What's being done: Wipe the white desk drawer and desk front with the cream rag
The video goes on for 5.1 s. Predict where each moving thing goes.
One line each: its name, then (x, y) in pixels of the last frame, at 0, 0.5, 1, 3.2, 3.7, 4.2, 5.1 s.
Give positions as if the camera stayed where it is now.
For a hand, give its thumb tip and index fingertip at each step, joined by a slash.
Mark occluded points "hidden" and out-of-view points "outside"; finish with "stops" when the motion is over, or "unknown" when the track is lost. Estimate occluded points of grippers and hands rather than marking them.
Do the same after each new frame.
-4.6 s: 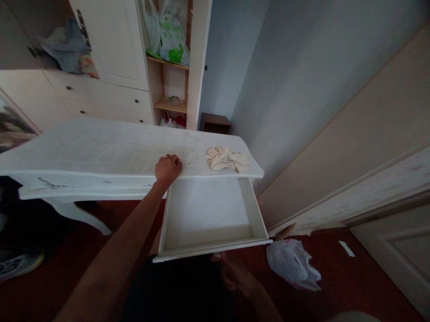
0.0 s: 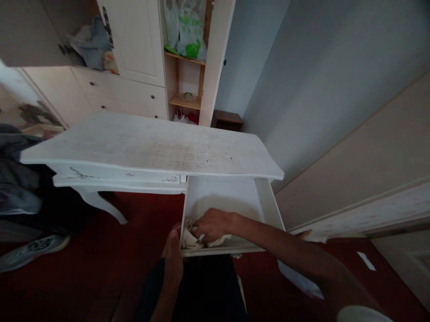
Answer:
cream rag: (193, 236) (225, 229) (233, 191) (269, 234) (249, 195) (263, 223) (271, 187)
right hand: (202, 238)/(201, 240) (237, 234)/(224, 231) (243, 197)/(239, 188) (265, 228)/(263, 233) (254, 195)/(253, 196) (266, 219)/(266, 219) (279, 190)/(273, 178)

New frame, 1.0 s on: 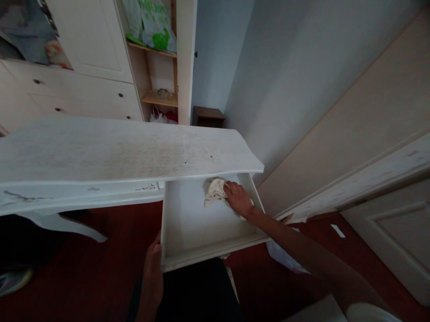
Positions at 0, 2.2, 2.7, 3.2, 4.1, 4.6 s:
cream rag: (217, 191) (255, 229) (233, 193) (248, 219) (253, 182) (261, 220)
right hand: (228, 195)/(223, 187) (250, 224)/(249, 228) (237, 193)/(237, 193) (251, 214)/(251, 215) (261, 184)/(254, 173) (268, 222)/(253, 209)

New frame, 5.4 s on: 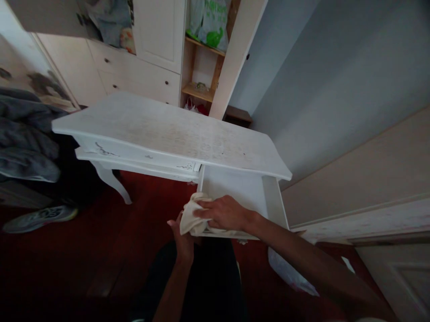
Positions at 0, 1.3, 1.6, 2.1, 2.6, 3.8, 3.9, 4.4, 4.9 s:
cream rag: (196, 215) (171, 189) (165, 180) (193, 174) (186, 218) (183, 219) (190, 199) (190, 171) (192, 182)
left hand: (169, 219)/(189, 208) (162, 196)/(174, 183) (170, 181)/(166, 176) (196, 181)/(191, 170) (188, 226)/(184, 216) (188, 227)/(182, 213) (195, 204)/(187, 196) (196, 177)/(192, 171) (198, 187)/(190, 179)
right hand: (206, 222)/(193, 216) (183, 198)/(177, 176) (193, 223)/(181, 192) (243, 287)/(230, 278) (237, 246)/(232, 252) (238, 239)/(235, 245) (237, 239)/(234, 244) (237, 239)/(233, 242) (241, 242)/(236, 246)

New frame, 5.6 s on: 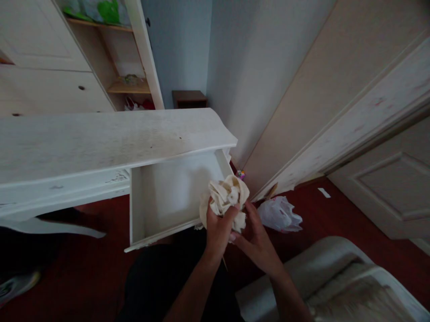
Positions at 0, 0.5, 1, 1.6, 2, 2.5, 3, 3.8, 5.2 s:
cream rag: (226, 198) (285, 209) (337, 206) (278, 196) (269, 215) (276, 228) (267, 200) (257, 171) (237, 195)
left hand: (236, 204)/(225, 190) (239, 247)/(238, 232) (203, 229)/(203, 229) (243, 197)/(253, 194) (251, 199)/(252, 195) (262, 201)/(259, 195) (226, 223)/(230, 217) (198, 228)/(198, 228) (192, 234)/(193, 230)
right hand: (233, 232)/(243, 200) (281, 212)/(283, 205) (363, 206)/(344, 185) (295, 191)/(278, 185) (279, 205)/(267, 201) unknown

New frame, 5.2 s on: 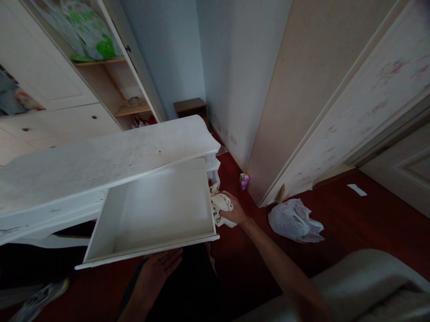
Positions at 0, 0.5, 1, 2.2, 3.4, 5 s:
cream rag: (221, 207) (216, 178) (228, 218) (209, 196) (164, 189) (192, 175)
white desk drawer: (158, 212) (158, 212) (160, 203) (166, 181) (142, 186) (142, 186)
right hand: (219, 211)/(215, 196) (213, 183)/(209, 173) (226, 210)/(227, 203) (207, 192)/(215, 187) (163, 185)/(172, 175) (197, 170)/(192, 164)

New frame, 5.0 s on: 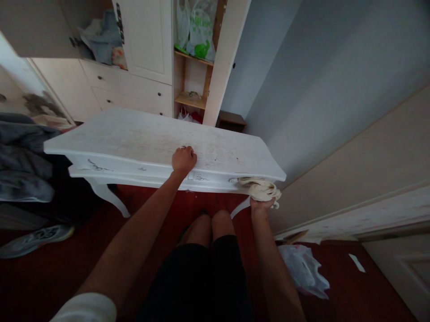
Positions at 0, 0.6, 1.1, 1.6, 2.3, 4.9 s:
cream rag: (261, 190) (212, 187) (203, 187) stops
right hand: (271, 188)/(263, 180) (224, 184)/(216, 178) (210, 180)/(205, 178) (213, 181)/(207, 179) (207, 183)/(210, 180) (203, 182)/(207, 179)

